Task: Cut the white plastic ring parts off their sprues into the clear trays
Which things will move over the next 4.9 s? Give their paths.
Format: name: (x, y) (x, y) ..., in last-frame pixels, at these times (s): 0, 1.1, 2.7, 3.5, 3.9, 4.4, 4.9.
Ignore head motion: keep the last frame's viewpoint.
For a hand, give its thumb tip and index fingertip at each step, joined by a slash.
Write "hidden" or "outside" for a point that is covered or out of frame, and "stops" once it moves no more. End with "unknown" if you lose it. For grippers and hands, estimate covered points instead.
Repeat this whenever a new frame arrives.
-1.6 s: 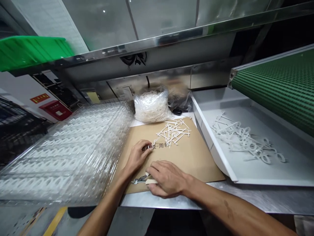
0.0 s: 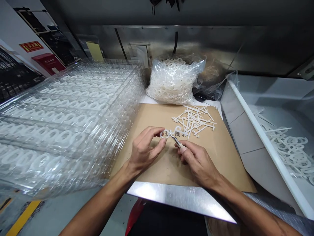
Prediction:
small cutting pliers: (180, 145) (176, 144) (174, 153) (159, 171) (159, 170) (164, 165) (167, 165)
white plastic sprue with one ring: (172, 133) (248, 176) (248, 176) (258, 190) hidden hidden hidden
left hand: (163, 138)/(166, 132) (162, 136)/(163, 130) (117, 67)/(123, 68) (226, 170)/(222, 168) (247, 122)/(238, 116) (274, 137)/(269, 139) (254, 138)/(255, 137)
right hand: (181, 146)/(179, 154) (179, 147)/(179, 159) (176, 154)/(170, 159) (164, 184)/(167, 175) (163, 184)/(165, 167) (167, 178)/(168, 167) (167, 178)/(171, 169)

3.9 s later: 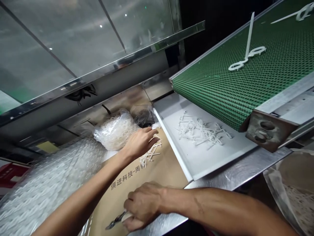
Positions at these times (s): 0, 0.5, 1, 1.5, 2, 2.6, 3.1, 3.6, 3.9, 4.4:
small cutting pliers: (120, 218) (124, 209) (127, 207) (125, 209) (126, 197) (139, 169) (132, 178) (126, 198) stops
white plastic sprue with two rings: hidden hidden hidden (186, 130) (145, 122) (134, 186) (136, 178) (142, 179) (145, 180) (149, 178)
white plastic ring: hidden hidden hidden hidden hidden hidden (111, 201) (107, 205) stops
white plastic ring: hidden hidden hidden hidden hidden (142, 181) (141, 168) (145, 167) (148, 166) (151, 166)
left hand: (158, 138)/(157, 135) (183, 133)/(184, 135) (178, 139)/(180, 137) (180, 129)/(185, 129) (143, 135)/(144, 119) (123, 198)/(107, 180) (112, 203)/(112, 198) (111, 205)/(106, 201) (112, 207)/(106, 201) (114, 207)/(108, 200)
right hand: (122, 229)/(130, 210) (127, 220)/(133, 208) (126, 221)/(136, 207) (124, 222)/(135, 207) (130, 203)/(135, 191) (140, 172)/(142, 167) (132, 181)/(133, 179) (125, 199)/(127, 204) (124, 202)/(128, 208) (125, 201)/(130, 209)

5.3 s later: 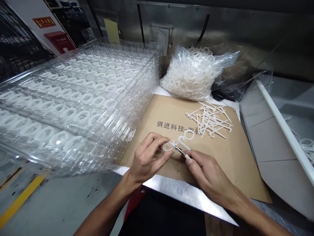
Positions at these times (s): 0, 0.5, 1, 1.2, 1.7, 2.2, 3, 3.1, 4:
small cutting pliers: (184, 153) (182, 153) (184, 153) (182, 154) (181, 153) (180, 162) (176, 163) (175, 167) (175, 161)
white plastic sprue with two rings: (180, 141) (228, 143) (228, 143) (228, 143) (228, 143) (228, 143) (221, 140) (223, 140) (172, 125)
white plastic ring: (168, 146) (166, 144) (163, 150) (144, 179) hidden hidden hidden hidden hidden
white plastic ring: (189, 134) (224, 145) (224, 145) (224, 145) (224, 145) (224, 145) (215, 142) (210, 140) (166, 125)
left hand: (169, 150)/(170, 141) (168, 148)/(168, 139) (158, 155)/(162, 155) (129, 191)/(141, 186) (127, 44)/(125, 50) (144, 45)/(140, 46) (239, 145)/(232, 145) (238, 147)/(229, 147) (177, 132)/(176, 128)
right hand: (188, 158)/(185, 167) (187, 156)/(187, 168) (188, 156)/(186, 167) (187, 158)/(182, 167) (187, 159)/(183, 168) (185, 165)/(179, 168) (181, 173)/(182, 164) (180, 176)/(181, 163) (182, 170)/(181, 161)

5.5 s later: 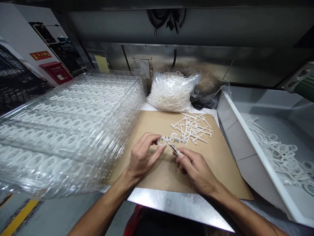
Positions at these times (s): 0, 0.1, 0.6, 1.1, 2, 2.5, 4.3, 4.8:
small cutting pliers: (176, 151) (176, 151) (176, 151) (176, 151) (176, 151) (172, 153) (171, 149) (173, 145)
left hand: (162, 145)/(162, 139) (163, 146)/(162, 140) (163, 146)/(164, 140) (164, 147)/(164, 140) (162, 146)/(164, 139) (75, 178)/(105, 159) unknown
right hand: (179, 154)/(178, 164) (179, 154)/(179, 164) (179, 153)/(178, 164) (179, 154)/(181, 166) (178, 153)/(179, 165) (176, 157)/(171, 163) (173, 158)/(172, 145) (176, 155)/(174, 143)

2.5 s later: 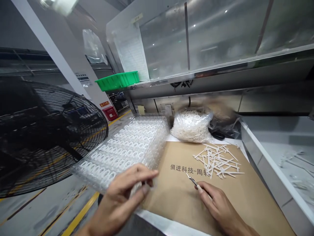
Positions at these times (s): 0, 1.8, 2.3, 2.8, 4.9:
small cutting pliers: (196, 184) (195, 180) (197, 177) (197, 177) (192, 184)
right hand: (199, 188)/(196, 194) (198, 191)/(196, 177) (200, 188)/(198, 174) (200, 188)/(197, 173) (194, 194)/(192, 180)

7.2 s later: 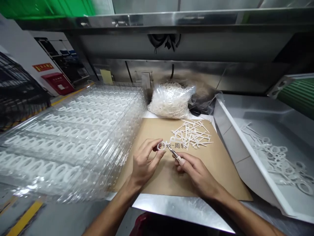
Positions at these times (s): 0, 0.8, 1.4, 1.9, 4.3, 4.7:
small cutting pliers: (176, 155) (178, 157) (177, 157) (178, 158) hidden (172, 172)
white plastic sprue with two rings: (169, 143) (176, 145) (177, 145) (178, 145) hidden (217, 162)
left hand: (162, 149)/(163, 141) (165, 153)/(167, 144) (166, 152)/(168, 144) (165, 153)/(169, 144) (86, 85)/(86, 84) (86, 83)/(90, 82)
right hand: (180, 159)/(174, 163) (180, 159)/(176, 166) (180, 159)/(177, 168) (179, 159)/(178, 169) unknown

